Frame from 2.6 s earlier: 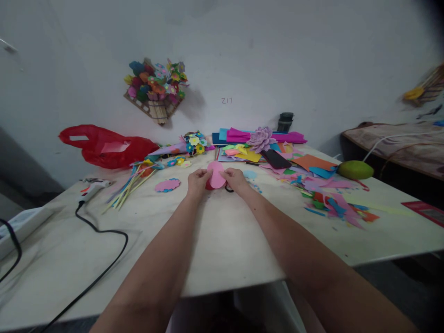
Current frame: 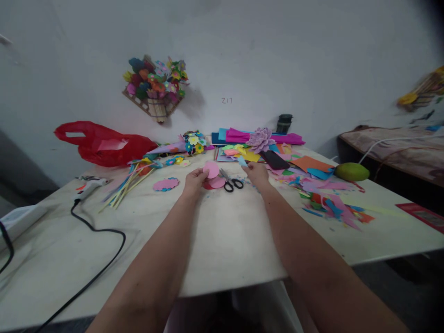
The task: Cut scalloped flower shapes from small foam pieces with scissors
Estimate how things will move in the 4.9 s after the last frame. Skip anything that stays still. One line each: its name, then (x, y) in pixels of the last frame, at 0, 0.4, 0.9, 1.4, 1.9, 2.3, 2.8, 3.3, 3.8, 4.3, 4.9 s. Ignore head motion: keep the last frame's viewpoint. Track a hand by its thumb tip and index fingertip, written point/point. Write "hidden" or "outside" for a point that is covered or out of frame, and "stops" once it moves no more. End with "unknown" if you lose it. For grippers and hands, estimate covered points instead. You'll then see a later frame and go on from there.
light blue foam circle: (242, 162) (226, 169) (219, 173) stops
left hand: (212, 170)/(210, 170) (214, 171)/(211, 174) (214, 170)/(213, 175) (217, 173)/(213, 178) (218, 174)/(216, 178) (219, 175)/(220, 178) (222, 177)/(221, 179) (222, 177)/(219, 180) (222, 177)/(219, 180) (212, 166)/(219, 179) (222, 178)/(217, 180)
right hand: (243, 167)/(245, 170) (227, 173)/(229, 176) (222, 178)/(224, 179) (219, 181)/(221, 175) (223, 172)/(224, 175) (222, 173)/(224, 175) (220, 171)/(229, 176) stops

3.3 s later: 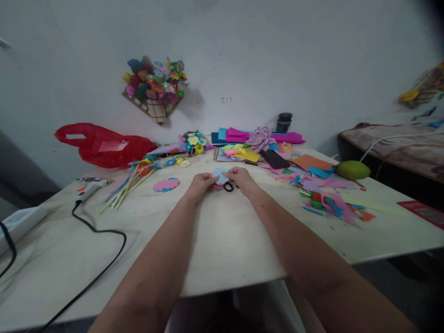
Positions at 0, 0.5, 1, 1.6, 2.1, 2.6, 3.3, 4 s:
left hand: (222, 176)/(219, 180) (222, 177)/(219, 180) (212, 166)/(219, 178) (222, 178)/(217, 180) stops

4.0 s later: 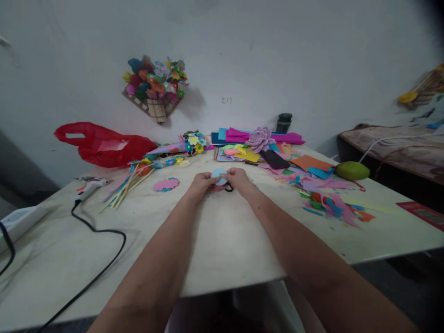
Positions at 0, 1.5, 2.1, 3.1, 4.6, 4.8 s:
left hand: (223, 178)/(220, 179) (223, 179)/(221, 180) (224, 179)/(219, 180) (219, 174)/(218, 179) (222, 175)/(219, 177) (216, 171)/(214, 173)
right hand: (218, 173)/(227, 177) (219, 176)/(225, 178) (218, 175)/(225, 177) (219, 174)/(226, 177) (224, 169)/(224, 172) (227, 176)/(230, 175)

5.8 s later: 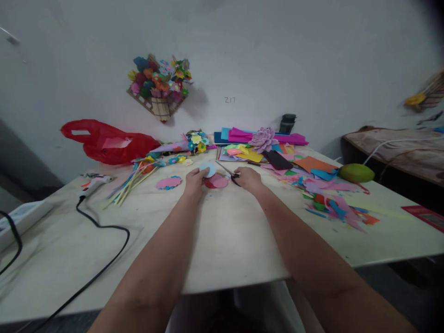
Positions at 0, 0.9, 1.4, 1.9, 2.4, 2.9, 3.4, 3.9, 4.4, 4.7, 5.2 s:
black-handled scissors: (230, 173) (222, 176) stops
right hand: (233, 178)/(233, 174) (217, 178)/(221, 184) (216, 179)/(220, 185) (216, 179)/(220, 185) (217, 179)/(220, 185) (218, 180)/(219, 185) (218, 179)/(219, 184) (218, 180)/(220, 185) (218, 181)/(223, 185) stops

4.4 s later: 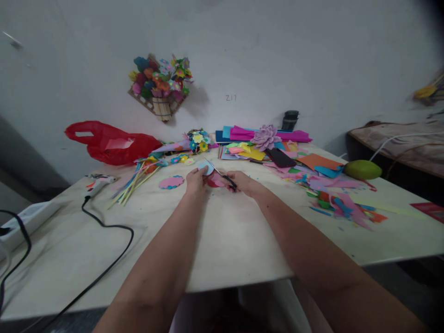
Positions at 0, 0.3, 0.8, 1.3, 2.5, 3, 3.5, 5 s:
right hand: (220, 179)/(225, 184) (220, 179)/(226, 183) (220, 180)/(227, 183) (221, 181)/(226, 183) (221, 179)/(227, 183) (220, 178)/(221, 180) (219, 175)/(221, 178) (218, 172)/(222, 175)

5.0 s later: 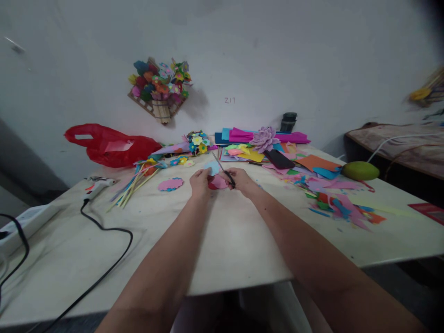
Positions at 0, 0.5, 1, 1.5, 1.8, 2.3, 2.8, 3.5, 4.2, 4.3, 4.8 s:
black-handled scissors: (224, 171) (236, 164) (233, 165) (231, 165) (231, 166) (228, 173) (226, 176) stops
light blue foam circle: (212, 168) (222, 174) (224, 179) (218, 176) (217, 175) (211, 171) stops
left hand: (212, 167)/(209, 172) (222, 173)/(218, 176) (226, 178)/(221, 179) (224, 175)/(221, 175) (223, 174)/(220, 175) (217, 169)/(214, 170) (213, 168)/(209, 169) stops
right hand: (217, 174)/(221, 177) (228, 167)/(230, 166) (226, 172)/(229, 166) (223, 172)/(227, 167) (224, 175)/(226, 168) (223, 175)/(227, 179) (222, 178)/(227, 185) (220, 179)/(225, 187) (220, 179)/(223, 185) (220, 179)/(224, 186) (220, 181)/(227, 187)

